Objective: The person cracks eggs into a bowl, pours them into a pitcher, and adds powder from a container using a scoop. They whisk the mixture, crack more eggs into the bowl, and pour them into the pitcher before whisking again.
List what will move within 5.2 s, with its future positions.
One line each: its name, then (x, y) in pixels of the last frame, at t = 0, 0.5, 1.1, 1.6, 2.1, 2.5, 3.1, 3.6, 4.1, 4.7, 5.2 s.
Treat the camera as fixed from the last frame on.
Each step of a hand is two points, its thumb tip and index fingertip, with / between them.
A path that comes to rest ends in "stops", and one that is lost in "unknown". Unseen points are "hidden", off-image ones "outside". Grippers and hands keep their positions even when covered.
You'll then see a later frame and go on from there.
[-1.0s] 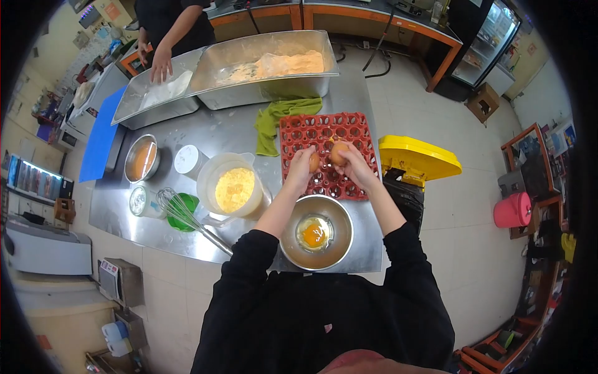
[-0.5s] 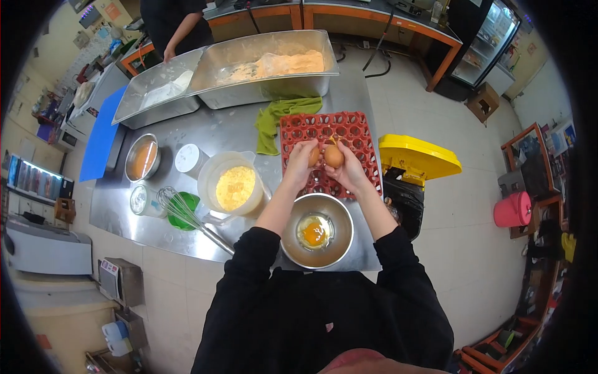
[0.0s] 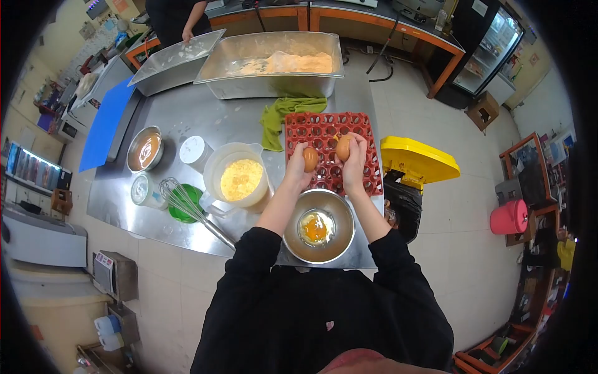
brown egg: (310, 158) (308, 157) (318, 166) (319, 195) (321, 209) (321, 209) (319, 206) (317, 206) (318, 205) (323, 212) (330, 214)
brown egg: (344, 148) (336, 158) (339, 169) (336, 193) (338, 207) (337, 210) (337, 218) (337, 217) (336, 209) hidden hidden
left hand: (306, 141)/(311, 146) (307, 139)/(314, 145) (321, 164)/(315, 164) (322, 205)/(319, 185) (325, 221)/(323, 196) (325, 220)/(322, 192) (321, 215)/(321, 188) (320, 216)/(322, 187) (318, 217)/(326, 181) (317, 223)/(336, 187) (323, 224)/(343, 187)
right hand: (355, 139)/(349, 135) (343, 142)/(331, 148) (324, 174)/(319, 162) (326, 202)/(322, 191) (329, 217)/(327, 203) (328, 218)/(322, 202) (326, 214)/(317, 204) (325, 215)/(315, 200) (331, 213)/(325, 195) (334, 215)/(330, 199) (337, 216)/(335, 199)

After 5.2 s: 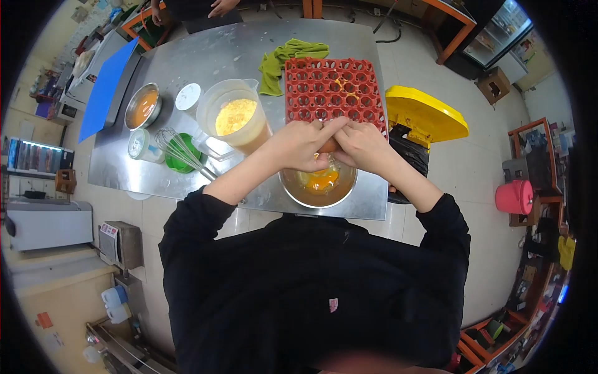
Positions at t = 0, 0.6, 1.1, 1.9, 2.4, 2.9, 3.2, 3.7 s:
brown egg: (329, 146) (428, 152) (439, 161) (320, 209) (257, 187) (240, 173) (238, 173) (252, 173)
large steel mixing bowl: (319, 174) (319, 174) (319, 174) (316, 167) (320, 121) (200, 67) (166, 81) (326, 157)
left hand: (321, 157)/(342, 117) (430, 164)/(429, 136) (438, 170)/(446, 140) (321, 222)/(331, 195) (261, 196)/(257, 178) (245, 181)/(241, 163) (243, 182)/(239, 164) (257, 180)/(252, 167)
right hand: (337, 152)/(335, 132) (432, 163)/(433, 153) (443, 141)/(436, 137) (347, 164)/(347, 168) (376, 126)/(372, 125) (251, 38)/(261, 39) (206, 77)/(205, 76) (359, 177)/(359, 174)

